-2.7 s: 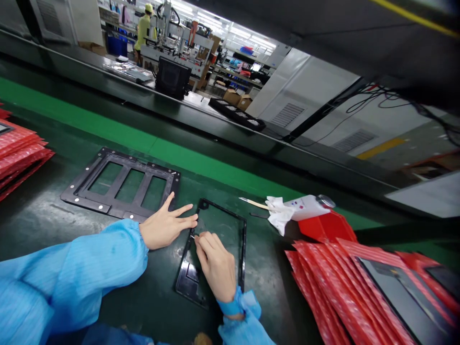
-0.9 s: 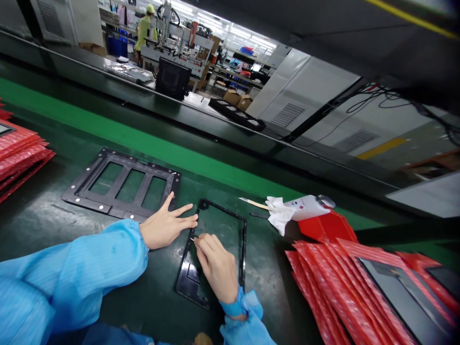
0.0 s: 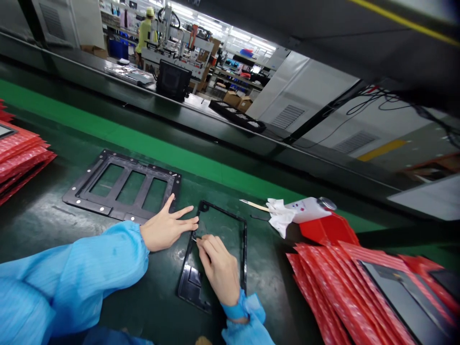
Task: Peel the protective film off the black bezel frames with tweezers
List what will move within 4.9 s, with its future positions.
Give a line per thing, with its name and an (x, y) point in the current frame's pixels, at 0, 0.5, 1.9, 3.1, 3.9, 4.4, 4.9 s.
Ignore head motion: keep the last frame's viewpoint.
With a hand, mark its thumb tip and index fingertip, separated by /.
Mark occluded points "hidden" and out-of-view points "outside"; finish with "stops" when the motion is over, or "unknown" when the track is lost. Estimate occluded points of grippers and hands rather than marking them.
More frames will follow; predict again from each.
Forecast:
metal tweezers: (197, 240) (196, 243) (199, 248) (213, 237) (203, 241) stops
left hand: (182, 228)/(200, 227) (182, 228)/(199, 227) (199, 246)/(192, 250) (199, 296)/(198, 271) stops
right hand: (202, 244)/(195, 248) (201, 247)/(194, 249) (199, 255)/(195, 253) (213, 239)/(209, 239) (208, 246)/(202, 251) (207, 246)/(202, 251) (204, 244)/(199, 250)

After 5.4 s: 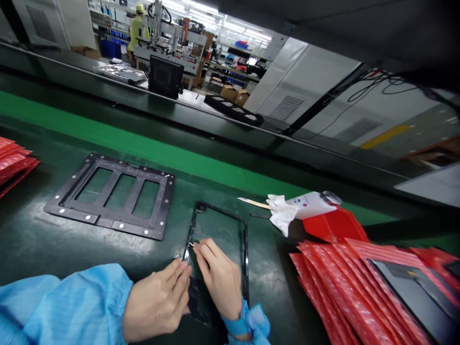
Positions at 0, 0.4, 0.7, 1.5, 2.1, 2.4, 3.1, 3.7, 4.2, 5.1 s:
black bezel frame: (216, 265) (216, 265) (216, 265) (216, 265) (216, 265) (216, 265) (216, 265) (216, 265) (216, 265) (228, 260)
metal tweezers: (195, 245) (193, 248) (193, 247) (193, 246) (192, 248) (195, 249) (214, 243) (212, 242) (214, 241) (276, 246)
left hand: (191, 306)/(191, 279) (192, 306)/(191, 278) (192, 305)/(191, 278) (191, 303)/(190, 278) (190, 300)/(190, 279) (190, 300)/(190, 279) (192, 298)/(191, 279) (189, 293)/(190, 281) (194, 283)/(195, 249) (188, 273)/(198, 268)
right hand: (199, 248)/(194, 254) (197, 253)/(193, 258) (197, 248)/(194, 256) (196, 250)/(193, 257) (196, 251)/(193, 258) (197, 251)/(194, 254) (209, 241)/(208, 242) (207, 241)/(207, 242) (209, 239)/(209, 240) (268, 235)/(259, 228)

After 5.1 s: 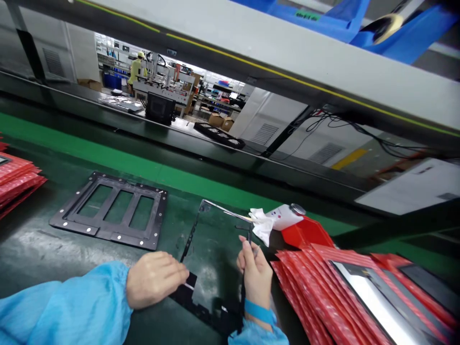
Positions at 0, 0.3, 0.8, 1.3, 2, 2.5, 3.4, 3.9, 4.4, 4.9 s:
black bezel frame: (215, 265) (211, 265) (206, 267) (202, 268) (197, 272) (192, 277) (190, 284) (192, 281) (191, 278) (194, 234)
metal tweezers: (254, 250) (253, 251) (246, 251) (240, 251) (234, 252) (228, 253) (233, 255) (231, 253) (231, 252) (252, 256)
left hand: (181, 277)/(189, 272) (179, 232)/(184, 227) (182, 238)/(186, 233) (179, 236)/(173, 243) (171, 222)/(171, 214) (166, 216)/(166, 219) (162, 216)/(158, 224) (158, 212)/(155, 222) (161, 212)/(162, 227) (147, 199)/(150, 206)
right hand: (246, 240)/(241, 236) (241, 240)/(236, 233) (234, 239)/(230, 233) (229, 240)/(225, 233) (222, 243)/(217, 236) (217, 245)/(212, 236) (222, 243)/(216, 232) (220, 244)/(215, 235) (220, 244)/(215, 235) (240, 243)/(233, 237)

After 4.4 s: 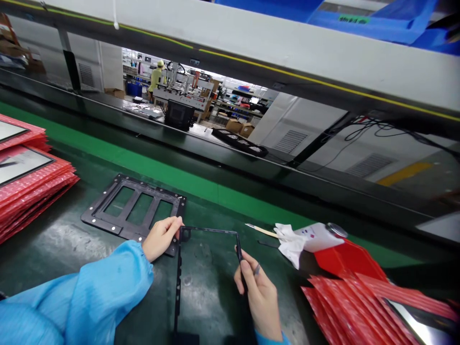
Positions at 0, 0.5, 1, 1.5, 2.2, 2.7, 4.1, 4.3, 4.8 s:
black bezel frame: (212, 292) (215, 245) (223, 222) (230, 224) (229, 225) (226, 224) (228, 224) (228, 225) (215, 198)
metal tweezers: (257, 270) (282, 278) (278, 273) (282, 277) (286, 280) hidden hidden hidden (296, 282)
left hand: (182, 219)/(182, 233) (169, 204)/(171, 211) (186, 223)/(183, 228) (185, 223)/(184, 227) (185, 222)/(184, 224) (184, 223)/(183, 223) (183, 224)/(184, 223) (184, 224)/(184, 223) (176, 217)/(176, 212)
right hand: (243, 260)/(237, 248) (267, 262)/(258, 254) (267, 258)/(264, 250) (265, 261)/(267, 276) (272, 264)/(266, 273) (282, 269)/(262, 278) (290, 273)/(265, 274) (290, 272)/(264, 274) (290, 269)/(273, 255)

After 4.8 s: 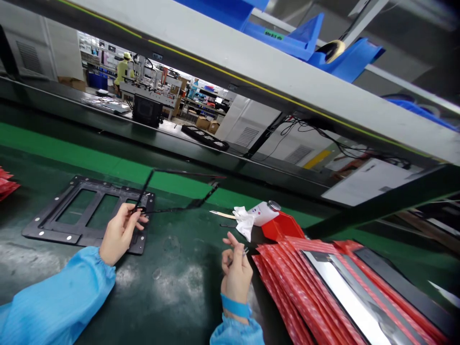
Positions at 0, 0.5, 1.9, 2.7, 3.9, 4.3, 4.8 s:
black bezel frame: (178, 191) (175, 220) (182, 211) (186, 212) (190, 218) (190, 217) (183, 224)
metal tweezers: (244, 252) (245, 252) (236, 253) (234, 253) (238, 251) (238, 250) (234, 250)
left hand: (141, 214)/(141, 209) (121, 205)/(131, 198) (143, 213)/(141, 217) (144, 214)/(145, 215) (146, 214)/(149, 220) (144, 214)/(148, 221) (141, 210)/(142, 208)
right hand: (239, 243)/(229, 233) (241, 242)/(228, 237) (224, 243)/(217, 239) (223, 243)/(219, 236) (224, 242)/(226, 234) (223, 242)/(226, 233) (220, 242)/(221, 234)

